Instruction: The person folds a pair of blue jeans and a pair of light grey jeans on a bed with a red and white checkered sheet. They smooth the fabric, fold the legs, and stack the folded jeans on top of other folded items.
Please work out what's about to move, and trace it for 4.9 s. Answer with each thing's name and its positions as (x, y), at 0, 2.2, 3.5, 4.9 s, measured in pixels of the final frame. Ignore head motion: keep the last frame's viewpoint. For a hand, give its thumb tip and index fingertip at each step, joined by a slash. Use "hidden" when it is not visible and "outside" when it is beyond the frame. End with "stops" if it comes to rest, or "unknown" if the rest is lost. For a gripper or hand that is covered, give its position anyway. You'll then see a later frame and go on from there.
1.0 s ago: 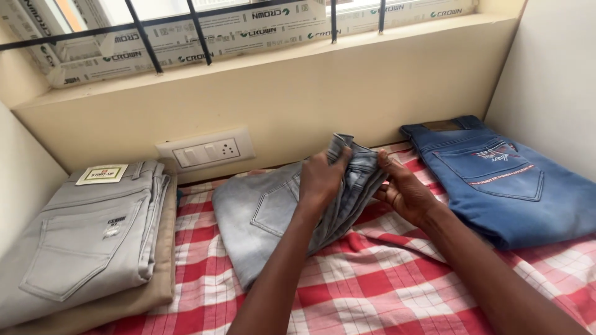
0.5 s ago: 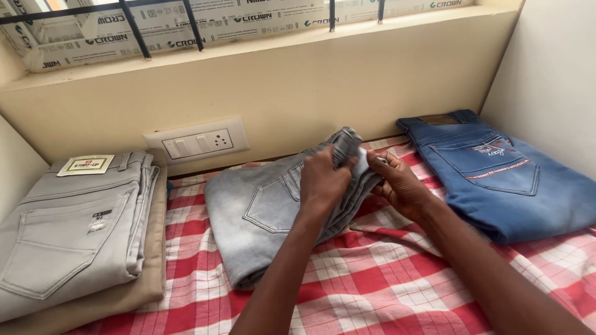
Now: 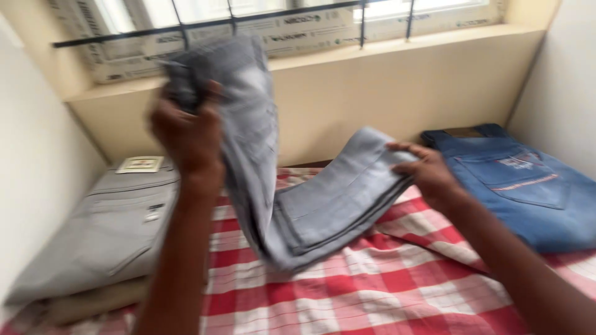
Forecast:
faded light grey-blue jeans: (275, 219) (312, 216) (277, 160) (292, 193)
left hand: (214, 86)/(199, 98) (282, 239)/(278, 218) (93, 99)/(51, 73) (306, 228)/(282, 196)
right hand: (394, 170)/(388, 149) (549, 172)/(540, 154) unknown

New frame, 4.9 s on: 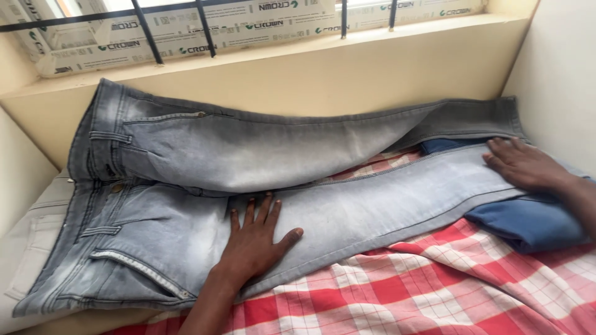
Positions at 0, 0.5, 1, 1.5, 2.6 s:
left hand: (299, 233)/(273, 199) (300, 232)/(278, 201) (307, 232)/(295, 204) (260, 226)/(240, 200) (38, 286)/(88, 240)
right hand: (487, 165)/(486, 145) (525, 152)/(534, 143) (380, 212)/(375, 185) (396, 220)/(380, 194) (449, 213)/(440, 192)

